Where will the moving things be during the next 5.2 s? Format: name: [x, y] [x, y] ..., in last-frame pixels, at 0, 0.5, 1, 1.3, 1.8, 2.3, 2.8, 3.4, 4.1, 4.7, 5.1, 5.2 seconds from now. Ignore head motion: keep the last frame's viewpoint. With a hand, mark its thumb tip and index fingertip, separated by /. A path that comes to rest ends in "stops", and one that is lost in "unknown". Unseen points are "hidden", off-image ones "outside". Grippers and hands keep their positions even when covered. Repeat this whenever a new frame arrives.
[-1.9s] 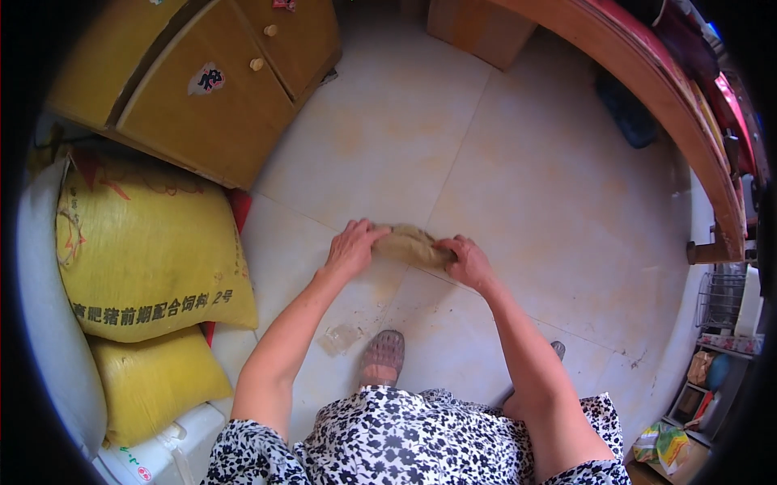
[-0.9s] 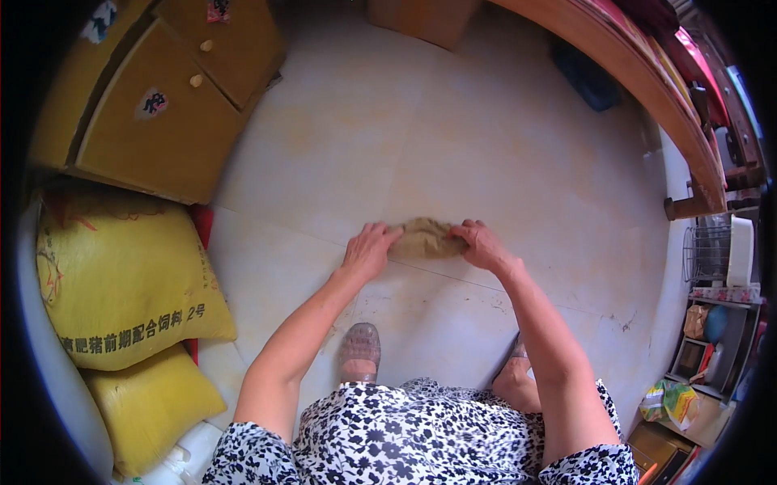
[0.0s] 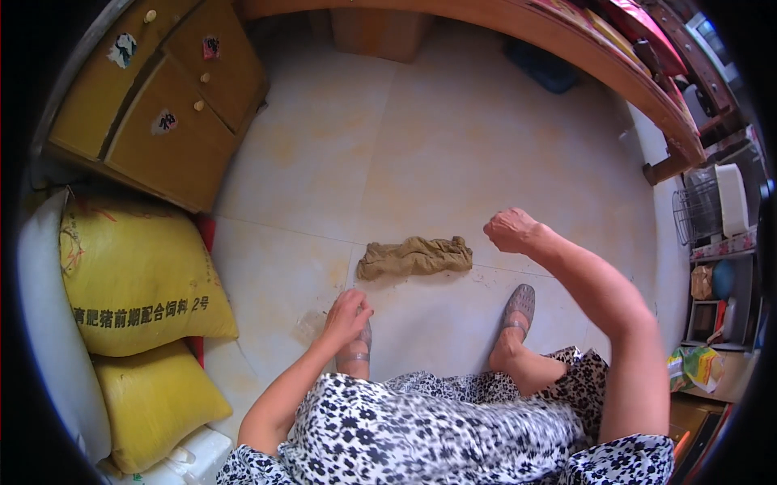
olive-brown cleaning rag: [415, 257] [415, 257] [415, 257] [415, 257] [421, 257] [476, 307] [467, 237] [485, 294] [494, 260] [471, 228] [456, 212] [475, 210]
left hand: [370, 312]/[367, 301] [387, 322]/[390, 310] [422, 349]/[416, 351] [420, 315]/[422, 306] [384, 277]/[401, 253] [435, 310]/[453, 302] [421, 247]/[442, 232] [442, 299]/[462, 290] [448, 282]/[466, 264] [429, 266]/[439, 240] [428, 254]/[434, 225] [442, 251]/[451, 223]
right hand: [499, 237]/[496, 237] [511, 341]/[509, 334] [499, 380]/[496, 373] [470, 337]/[466, 328] [446, 269]/[434, 258] [502, 321]/[488, 308] [490, 258]/[479, 246] [505, 306]/[496, 296] [511, 271]/[506, 258] [493, 241]/[483, 223] [466, 221]/[460, 207] [486, 223]/[480, 207]

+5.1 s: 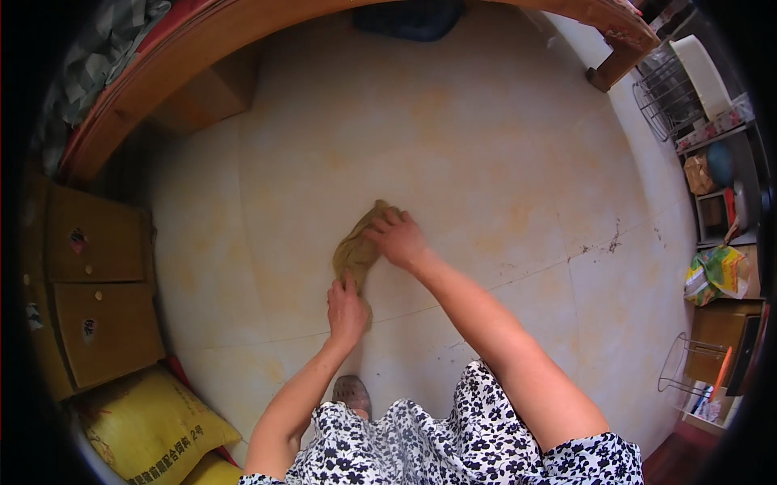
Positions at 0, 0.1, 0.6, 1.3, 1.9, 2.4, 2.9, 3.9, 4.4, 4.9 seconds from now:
olive-brown cleaning rag: [356, 252] [376, 241] [472, 296] [464, 283] [477, 289] [477, 289] [473, 289] [443, 261] [462, 304] [420, 267]
left hand: [355, 301]/[347, 269] [367, 292]/[364, 259] [447, 344]/[458, 315] [429, 352]/[429, 329] [442, 323]/[443, 310] [451, 329]/[451, 302] [447, 326]/[445, 291] [405, 281]/[416, 259] [427, 322]/[438, 299] [407, 306]/[396, 278]
right hand: [382, 245]/[369, 233] [405, 237]/[391, 223] [501, 289]/[493, 273] [505, 288]/[497, 265] [481, 382]/[463, 370] [497, 367]/[484, 347] [499, 297]/[484, 270] [475, 256]/[454, 248] [488, 290]/[472, 286] [438, 258]/[417, 254]

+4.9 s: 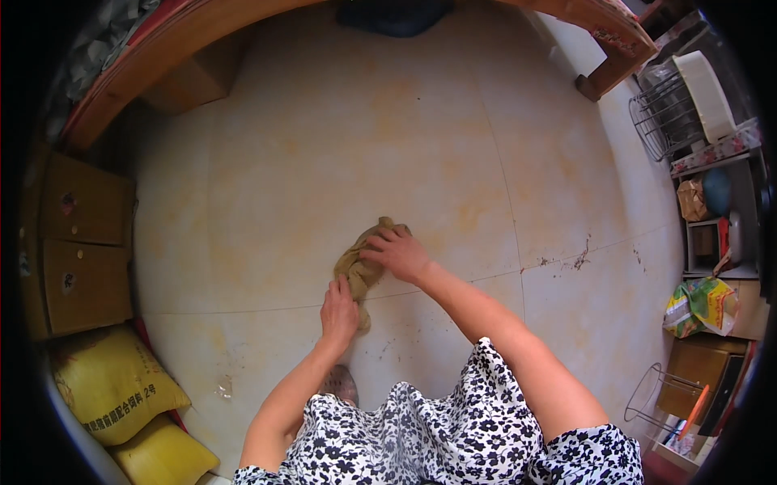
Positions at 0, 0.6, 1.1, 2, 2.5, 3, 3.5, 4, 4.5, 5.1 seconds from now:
olive-brown cleaning rag: [361, 264] [431, 301] [390, 264] [418, 252] [449, 313] [440, 256] [463, 281] stops
left hand: [350, 302]/[342, 273] [397, 325]/[413, 302] [353, 286]/[368, 262] [389, 287]/[395, 259] [410, 332]/[429, 310] [404, 292]/[415, 263] [410, 318]/[433, 293] [410, 393]/[415, 374] [425, 383]/[429, 367] [453, 368]/[466, 353]
right hand: [386, 258]/[365, 251] [462, 305]/[444, 292] [423, 269]/[405, 258] [444, 257]/[427, 244] [477, 314]/[462, 300] [474, 266]/[460, 244] [492, 302]/[478, 278] [444, 338]/[436, 323] [459, 361]/[455, 349] [518, 373]/[514, 356]

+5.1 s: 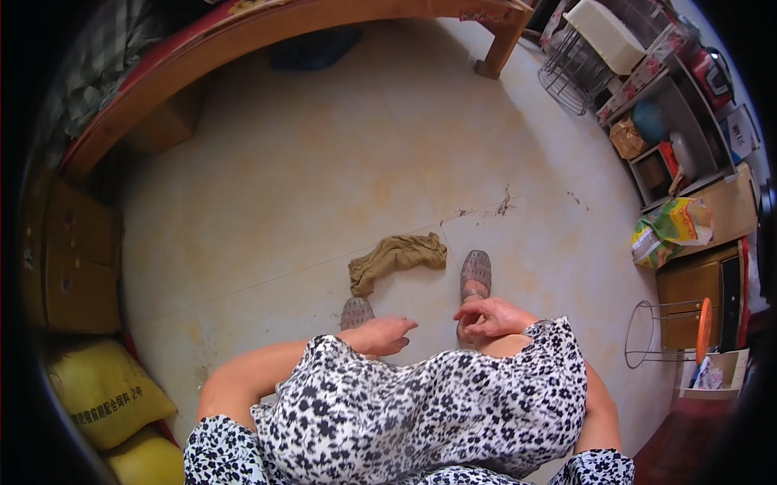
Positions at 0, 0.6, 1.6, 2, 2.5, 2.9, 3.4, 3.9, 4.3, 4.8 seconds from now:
olive-brown cleaning rag: [395, 255] [395, 261] [375, 254] [389, 269] [389, 239] [404, 275] [361, 254] [383, 230] [380, 241] [414, 256]
left hand: [402, 343]/[414, 328] [367, 297]/[382, 268] [356, 288]/[364, 262] [368, 299]/[378, 276] [364, 278]/[375, 251] [370, 309]/[387, 287] [339, 301]/[344, 273] [365, 274]/[365, 247] [362, 294]/[361, 264] [406, 312]/[408, 285]
right hand: [469, 332]/[461, 317] [433, 282]/[412, 263] [402, 259]/[384, 243] [415, 265]/[398, 261] [429, 245]/[407, 232] [438, 280]/[417, 274] [396, 256]/[377, 253] [412, 228]/[400, 225] [419, 242]/[394, 230] [455, 254]/[435, 240]

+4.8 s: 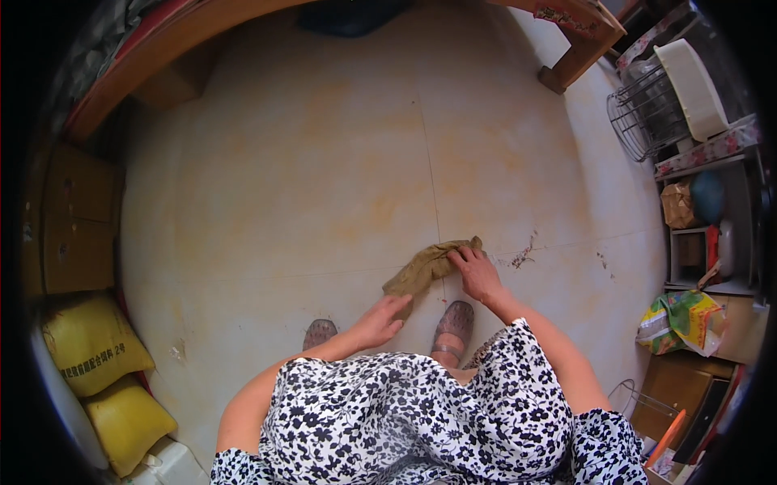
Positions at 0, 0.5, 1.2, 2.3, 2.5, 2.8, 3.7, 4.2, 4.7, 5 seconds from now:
olive-brown cleaning rag: [425, 269] [439, 251] [439, 251] [437, 258] [435, 219] [433, 229] [451, 217] [455, 250] [428, 245] [454, 282]
left hand: [401, 323]/[410, 295] [375, 290]/[379, 268] [454, 305]/[459, 285] [397, 282]/[409, 259] [391, 242]/[405, 218] [395, 258]/[411, 235] [411, 235]/[426, 215] [407, 267]/[424, 251] [392, 279]/[402, 260] [408, 303]/[422, 287]
right hand: [469, 274]/[453, 253] [421, 291]/[401, 276] [490, 333]/[476, 320] [463, 261]/[447, 250] [462, 234]/[444, 219] [458, 241]/[444, 229] [482, 240]/[465, 220] [482, 265]/[464, 250] [454, 251]/[437, 239] [464, 272]/[457, 270]

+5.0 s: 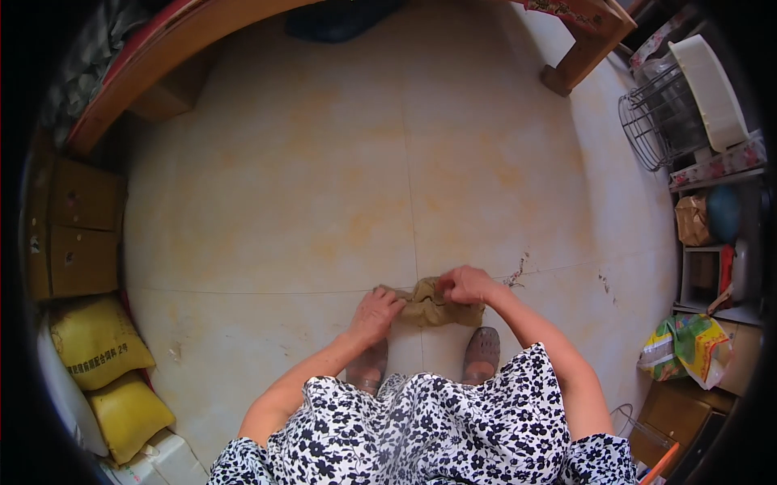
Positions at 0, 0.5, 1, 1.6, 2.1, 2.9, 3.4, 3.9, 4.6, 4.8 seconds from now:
olive-brown cleaning rag: [433, 303] [436, 302] [440, 302] [440, 302] [445, 302] [436, 195] [422, 277] [415, 223] [451, 273] [443, 303]
left hand: [389, 319]/[404, 304] [390, 317]/[410, 300] [393, 318]/[410, 302] [394, 317]/[413, 301] [394, 316]/[414, 299] [389, 219]/[410, 203] [382, 307]/[401, 291] [372, 256]/[390, 234] [406, 296]/[431, 278] [398, 313]/[423, 301]
right hand: [451, 290]/[445, 287] [425, 238]/[435, 242] [431, 239]/[439, 245] [432, 239]/[439, 250] [458, 263]/[458, 258] [468, 213]/[455, 199] [455, 286]/[440, 276] [446, 233]/[431, 226] [479, 284]/[467, 268] [473, 307]/[458, 294]

